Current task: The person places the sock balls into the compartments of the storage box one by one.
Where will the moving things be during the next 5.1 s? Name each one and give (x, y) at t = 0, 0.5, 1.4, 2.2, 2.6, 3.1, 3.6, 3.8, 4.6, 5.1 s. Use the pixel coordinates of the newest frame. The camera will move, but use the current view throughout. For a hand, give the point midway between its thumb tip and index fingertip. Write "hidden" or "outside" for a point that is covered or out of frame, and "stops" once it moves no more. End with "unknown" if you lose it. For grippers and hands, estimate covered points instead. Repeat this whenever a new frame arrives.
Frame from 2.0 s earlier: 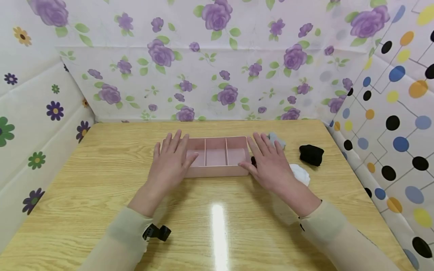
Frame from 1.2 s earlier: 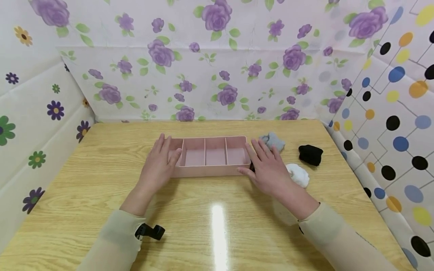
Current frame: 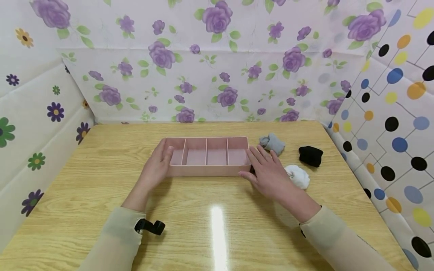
dark sock ball with gray stripes: (253, 170) (253, 170) (253, 170) (253, 170) (261, 170) (262, 169) (267, 156) (265, 153) (243, 147) (237, 149)
right hand: (241, 161) (242, 160) (258, 162) (256, 166) (256, 165) (258, 164) (265, 153) (263, 149) (241, 146) (236, 148)

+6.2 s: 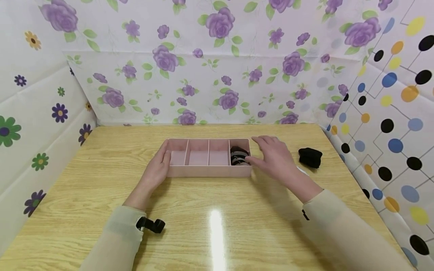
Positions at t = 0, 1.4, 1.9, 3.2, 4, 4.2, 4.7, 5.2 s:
white sock ball: (300, 176) (300, 176) (300, 176) (293, 175) (280, 155) (273, 150) (255, 144) (240, 143)
right hand: (247, 148) (284, 166) (287, 172) (289, 173) (276, 155) (270, 151) (252, 145) (238, 145)

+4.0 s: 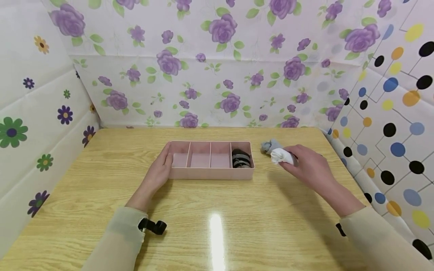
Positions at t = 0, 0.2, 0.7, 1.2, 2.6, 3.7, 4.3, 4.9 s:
white sock ball: (281, 157) (274, 152) (256, 146) (242, 145) (218, 148) (220, 161) stops
right hand: (277, 158) (271, 154) (253, 148) (239, 147) (215, 146) (219, 145) (240, 138) (257, 138)

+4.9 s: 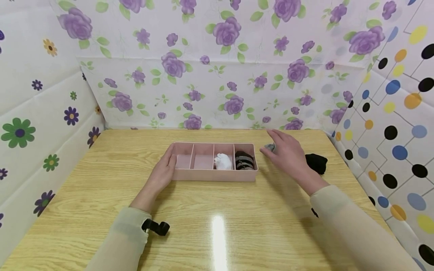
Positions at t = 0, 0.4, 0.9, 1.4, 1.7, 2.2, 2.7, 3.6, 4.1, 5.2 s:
light gray sock ball: (271, 148) (271, 148) (271, 148) (272, 149) (273, 146) (269, 137) (253, 134) (224, 134) (212, 141) (204, 159)
right hand: (260, 139) (267, 143) (268, 146) (268, 148) (268, 146) (264, 137) (249, 133) (219, 133) (208, 138) (209, 147)

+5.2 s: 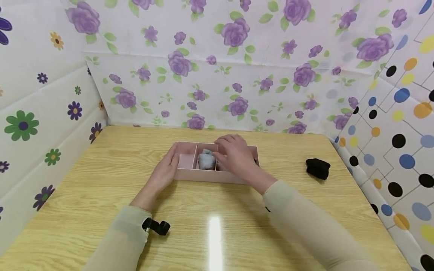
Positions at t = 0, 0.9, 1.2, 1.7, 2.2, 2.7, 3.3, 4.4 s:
right hand: (212, 148) (261, 144) (275, 146) (295, 152) (304, 158) (307, 164) (307, 164) (311, 169)

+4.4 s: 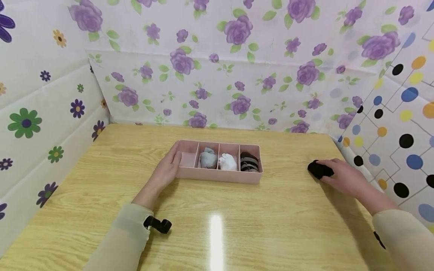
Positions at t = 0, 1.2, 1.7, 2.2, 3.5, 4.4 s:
black sock ball: (319, 169) (296, 144) (273, 141) (245, 141) (193, 147) (181, 158)
right hand: (314, 169) (290, 143) (271, 140) (244, 139) (194, 147) (188, 153)

